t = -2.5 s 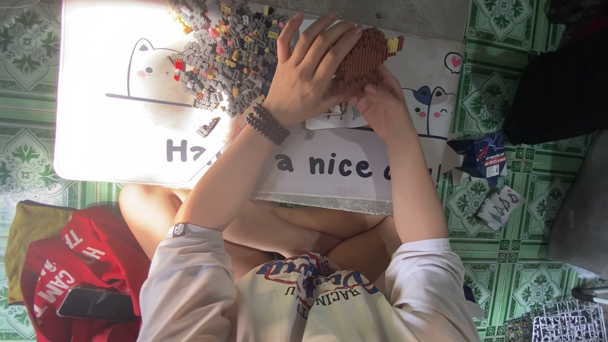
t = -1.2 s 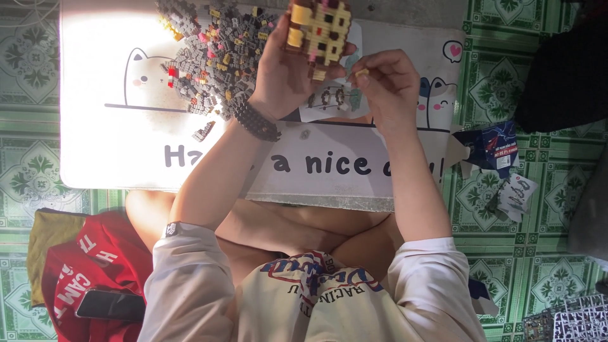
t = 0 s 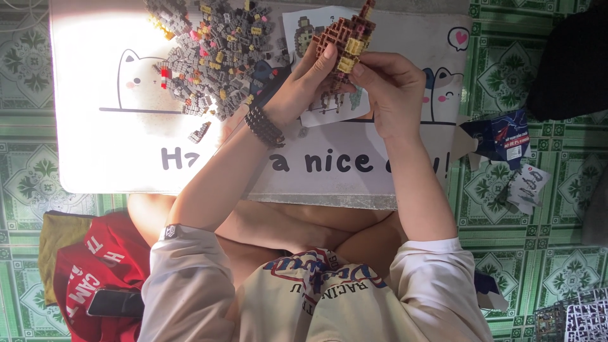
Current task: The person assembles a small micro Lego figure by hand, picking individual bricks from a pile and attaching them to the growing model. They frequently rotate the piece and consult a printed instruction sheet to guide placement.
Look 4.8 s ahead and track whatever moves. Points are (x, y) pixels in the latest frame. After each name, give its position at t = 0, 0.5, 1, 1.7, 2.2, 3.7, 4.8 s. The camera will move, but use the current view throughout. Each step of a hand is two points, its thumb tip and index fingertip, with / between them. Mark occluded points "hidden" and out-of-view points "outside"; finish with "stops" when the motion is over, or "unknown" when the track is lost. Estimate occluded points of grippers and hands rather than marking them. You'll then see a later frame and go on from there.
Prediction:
brown and yellow micro brick figure: (344, 44) (346, 46) (342, 40) (343, 41) (343, 39) (341, 41) (352, 58)
left hand: (333, 49)/(348, 37) (333, 54)/(314, 37) (338, 58)/(333, 17) (338, 63)/(338, 17) (341, 72)/(327, 3) (343, 70)/(320, 11) (347, 66)/(345, 26)
right hand: (357, 70)/(361, 57) (357, 71)/(379, 43) (356, 73)/(373, 41) (361, 69)/(365, 57) (355, 78)/(372, 48) (351, 79)/(382, 9) (337, 76)/(367, 27)

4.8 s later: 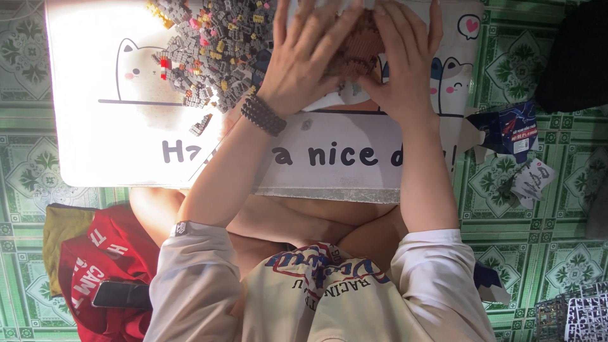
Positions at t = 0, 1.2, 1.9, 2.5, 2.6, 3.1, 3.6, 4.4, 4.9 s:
brown and yellow micro brick figure: (359, 46) (506, 34) (436, 19) (389, 49) (389, 50) (349, 36) (348, 48) (359, 41) (357, 48)
right hand: (344, 65)/(375, 12) (511, 29)/(506, 33) (407, 55)/outside (365, 73)/(413, 20) (377, 79)/(417, 15) (385, 68)/(410, 24) (376, 58)/(379, 40) (382, 50)/(385, 33) (364, 71)/(370, 14)

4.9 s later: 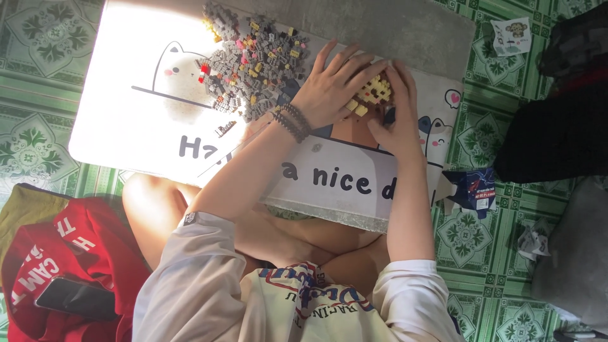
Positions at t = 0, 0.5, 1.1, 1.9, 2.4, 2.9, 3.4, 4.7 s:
brown and yellow micro brick figure: (371, 91) (373, 96) (369, 98) (370, 101) (375, 100) (374, 101) (375, 102) (359, 132)
left hand: (363, 99)/(383, 62) (355, 98)/(378, 65) (348, 103)/(376, 67) (366, 101)/(377, 70) (367, 98)/(376, 69) (370, 100)/(377, 70) (369, 102)/(377, 69) (108, 288)/(84, 303)
right hand: (373, 111)/(387, 68) (363, 113)/(389, 73) (378, 111)/(386, 73) (373, 110)/(378, 81) (374, 111)/(382, 81) (372, 111)/(385, 81) (380, 108)/(376, 74) (389, 185)/(384, 181)

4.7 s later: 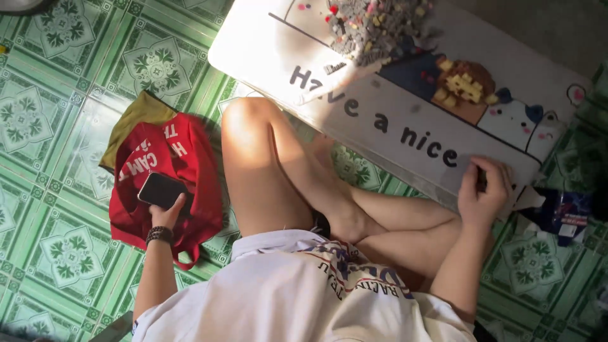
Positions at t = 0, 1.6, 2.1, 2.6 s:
black smartphone: (162, 191) (199, 220) stops

